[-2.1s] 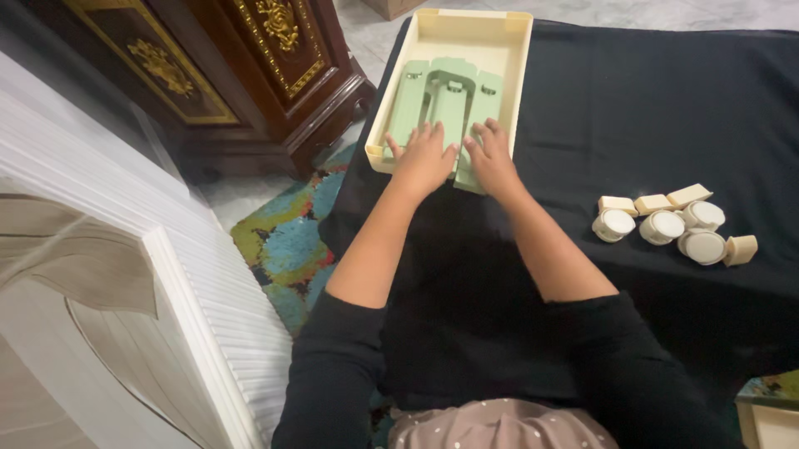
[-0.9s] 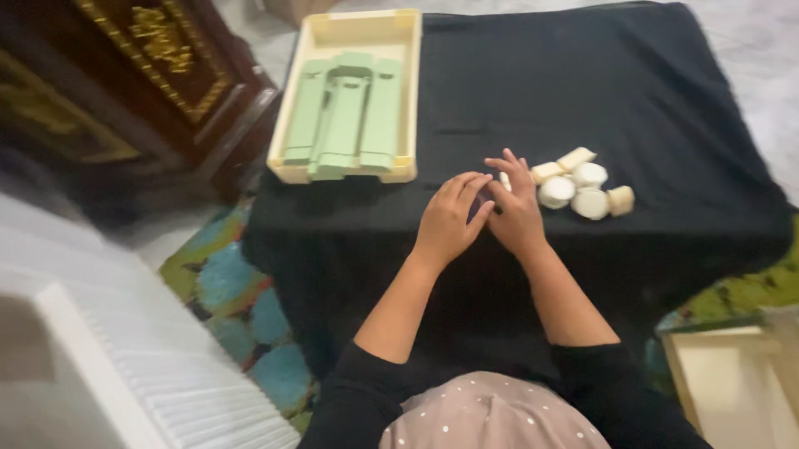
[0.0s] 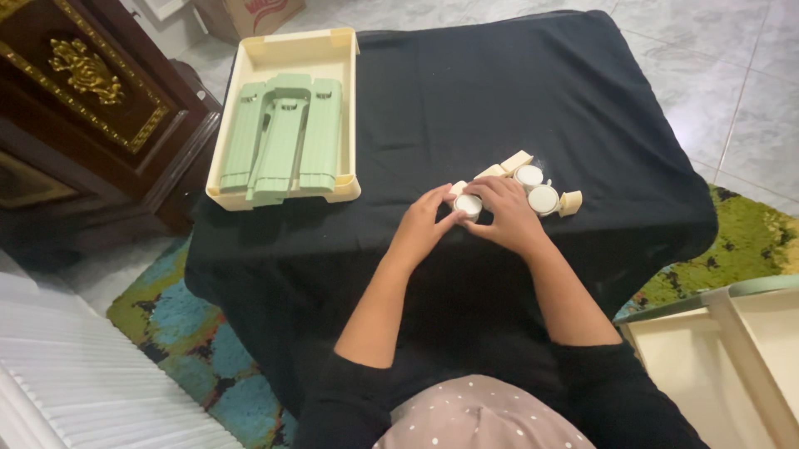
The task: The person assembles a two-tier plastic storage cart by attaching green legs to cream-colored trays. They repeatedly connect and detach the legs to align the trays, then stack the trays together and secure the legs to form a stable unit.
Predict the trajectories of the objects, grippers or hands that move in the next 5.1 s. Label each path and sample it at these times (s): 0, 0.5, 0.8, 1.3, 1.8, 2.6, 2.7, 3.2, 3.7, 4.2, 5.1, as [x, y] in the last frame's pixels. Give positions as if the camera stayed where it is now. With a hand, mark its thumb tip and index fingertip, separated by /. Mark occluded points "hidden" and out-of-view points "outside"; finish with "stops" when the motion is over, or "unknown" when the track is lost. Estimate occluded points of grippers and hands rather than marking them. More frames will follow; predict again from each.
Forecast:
white caster wheel: [467, 207] [468, 207] [465, 207] [469, 204] [479, 275] [495, 345] [494, 353] [493, 363] [496, 374] [502, 372] [500, 368]
cream plastic wheel socket: [458, 190] [454, 189] [454, 189] [452, 188] [441, 277] [458, 329] [458, 337] [449, 370] [452, 374] [453, 370] [461, 369]
left hand: [464, 212]/[450, 185] [453, 198]/[449, 181] [456, 200]/[448, 184] [459, 198]/[455, 180] [468, 264]/[463, 239] [470, 302]/[479, 297] [472, 312]/[479, 307] [467, 334]/[480, 324] [471, 339]/[481, 334] [495, 363]/[480, 340] [475, 332]/[481, 324]
right hand: [464, 221]/[467, 192] [472, 221]/[467, 196] [474, 222]/[463, 200] [466, 209]/[474, 180] [466, 268]/[488, 236] [473, 345]/[479, 304] [474, 351]/[480, 311] [480, 362]/[485, 320] [479, 366]/[486, 336] [485, 364]/[489, 341] [479, 353]/[490, 324]

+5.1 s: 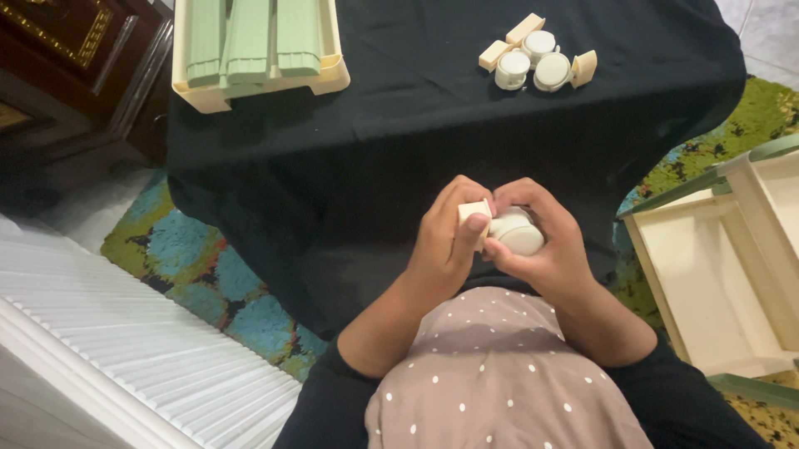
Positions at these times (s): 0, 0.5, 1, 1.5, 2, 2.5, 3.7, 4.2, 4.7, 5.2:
white caster wheel: [516, 233] [516, 238] [509, 243] [509, 220] [524, 212] [512, 231] [515, 231] [518, 259] [524, 263] [525, 264]
cream plastic wheel socket: [474, 220] [480, 227] [472, 230] [470, 208] [475, 208] [465, 220] [469, 231] [472, 250] [475, 255] [475, 257]
left hand: [482, 214]/[488, 210] [492, 225]/[490, 220] [469, 220]/[482, 225] [487, 207]/[482, 196] [506, 226]/[483, 185] [474, 213]/[479, 221] [468, 210]/[485, 227] [481, 235]/[485, 245] [476, 239]/[491, 249] [472, 241]/[490, 250]
right hand: [487, 243]/[497, 212] [485, 249]/[494, 224] [480, 252]/[494, 225] [481, 230]/[497, 204] [487, 220]/[506, 188] [483, 242]/[494, 218] [489, 247]/[494, 221] [494, 267]/[497, 241] stops

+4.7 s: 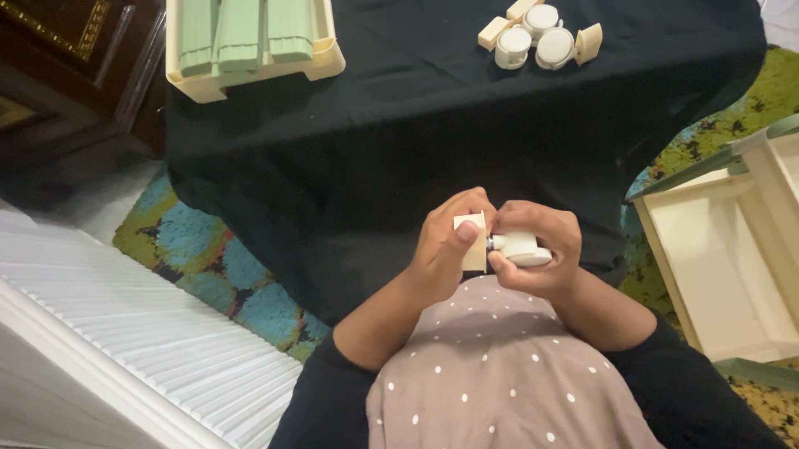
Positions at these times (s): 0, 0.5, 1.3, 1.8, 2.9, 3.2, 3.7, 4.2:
white caster wheel: [522, 248] [523, 249] [524, 242] [522, 238] [525, 237] [527, 238] [523, 235] [636, 205]
cream plastic wheel socket: [471, 241] [470, 242] [469, 237] [467, 235] [468, 235] [470, 237] [467, 232] [350, 203]
left hand: [470, 224]/[488, 234] [466, 226]/[487, 236] [466, 222]/[486, 232] [461, 219]/[484, 228] [456, 220]/[483, 228] [458, 219]/[484, 229] [458, 215]/[482, 223] [321, 172]/[368, 193]
right hand: [492, 253]/[498, 227] [491, 256]/[499, 229] [494, 248]/[497, 223] [491, 246]/[495, 221] [494, 243]/[498, 219] [496, 243]/[500, 220] [494, 239]/[500, 216] [609, 200]/[609, 185]

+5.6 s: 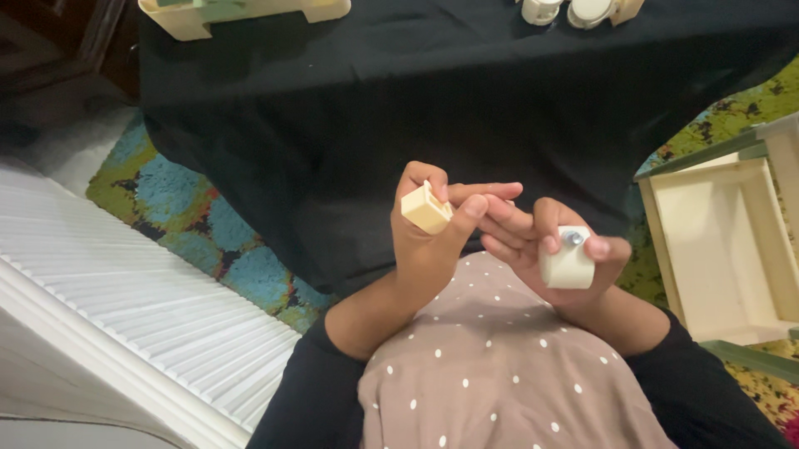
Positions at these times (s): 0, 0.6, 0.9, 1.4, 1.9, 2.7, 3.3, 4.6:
white caster wheel: [567, 258] [561, 209] [477, 155] [240, 35] [170, 38] [311, 12] [342, 20] [342, 20]
cream plastic wheel socket: [426, 210] [416, 197] [362, 178] [233, 89] [185, 68] [307, 56] [318, 30] [318, 38]
white caster wheel: [541, 10] [541, 10] [541, 10] [541, 10] [541, 10] [541, 10] [541, 10] [501, 94]
cream plastic wheel socket: outside outside outside outside outside outside outside [460, 86]
left hand: [475, 198]/[446, 191] [419, 180]/[426, 176] [340, 169]/[361, 159] [235, 98]/[207, 79] [204, 93]/[180, 65] [324, 65]/[298, 45] [355, 49]/[314, 29] [476, 68]/[488, 51]
right hand: [592, 243]/[561, 247] [585, 170]/[555, 197] [500, 116]/[468, 140] [263, 66]/[253, 26] [227, 78]/[192, 62] [341, 34]/[353, 29] [435, 54]/[440, 43] [492, 118]/[507, 66]

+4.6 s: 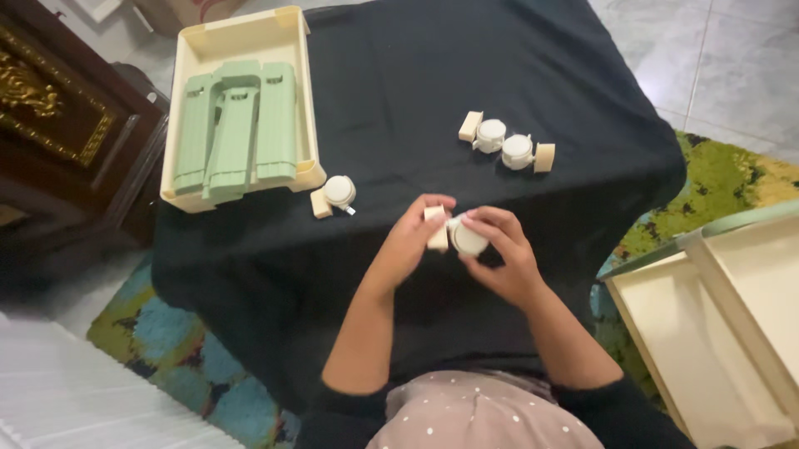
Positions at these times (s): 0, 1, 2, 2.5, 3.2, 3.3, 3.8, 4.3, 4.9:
white caster wheel: [468, 236] [473, 359] [494, 341] [481, 351] [489, 347] [491, 346] [480, 342] [489, 354] [466, 344]
cream plastic wheel socket: [436, 228] [436, 353] [449, 347] [444, 345] [445, 347] [446, 346] [437, 339] [447, 350] [427, 346]
left hand: [446, 216]/[454, 201] [449, 326]/[457, 336] [464, 364]/[472, 320] [455, 350]/[464, 319] [449, 326]/[461, 325] [451, 327]/[462, 324] [454, 337]/[459, 321] [455, 325]/[464, 328] [452, 379]/[442, 318]
right hand: [464, 255]/[469, 220] [451, 373]/[455, 337] [470, 345]/[468, 328] [455, 367]/[466, 331] [465, 349]/[470, 330] [467, 348]/[471, 329] [459, 355]/[463, 319] [465, 353]/[468, 334] [448, 355]/[447, 324]

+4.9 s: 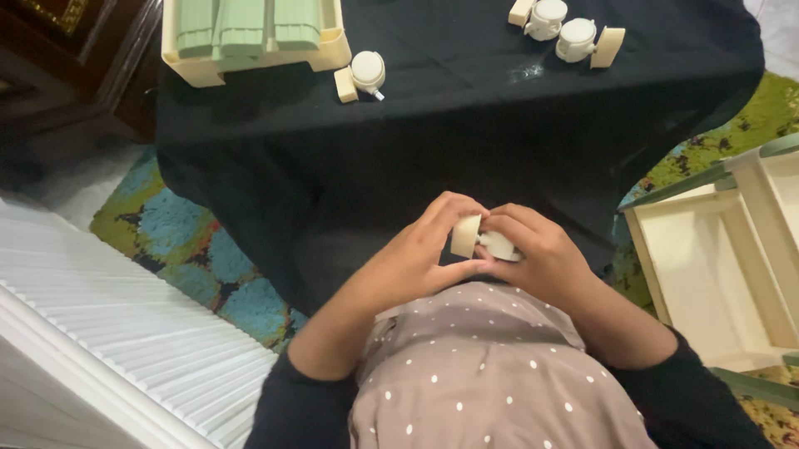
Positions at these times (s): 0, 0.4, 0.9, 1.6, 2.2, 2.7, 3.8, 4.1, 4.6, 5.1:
white caster wheel: [502, 244] [512, 259] [519, 282] [518, 287] [519, 291] [517, 287] [524, 261] [531, 268] [528, 257] [523, 257]
cream plastic wheel socket: [466, 236] [473, 268] [475, 293] [473, 298] [471, 302] [467, 299] [480, 251] [485, 261] [480, 253] [474, 254]
left hand: [488, 273]/[485, 209] [486, 276]/[495, 240] [490, 292]/[499, 256] [489, 297]/[491, 269] [485, 303]/[491, 271] [484, 302]/[497, 267] [491, 224]/[497, 233] [496, 231]/[499, 243] [487, 225]/[496, 236] [480, 225]/[491, 234]
right hand: [479, 256]/[484, 221] [487, 271]/[486, 242] [498, 291]/[490, 271] [500, 297]/[490, 278] [498, 299]/[490, 283] [499, 300]/[484, 278] [494, 264]/[502, 245] [500, 270]/[505, 254] [499, 263]/[503, 249] [492, 264]/[497, 250]

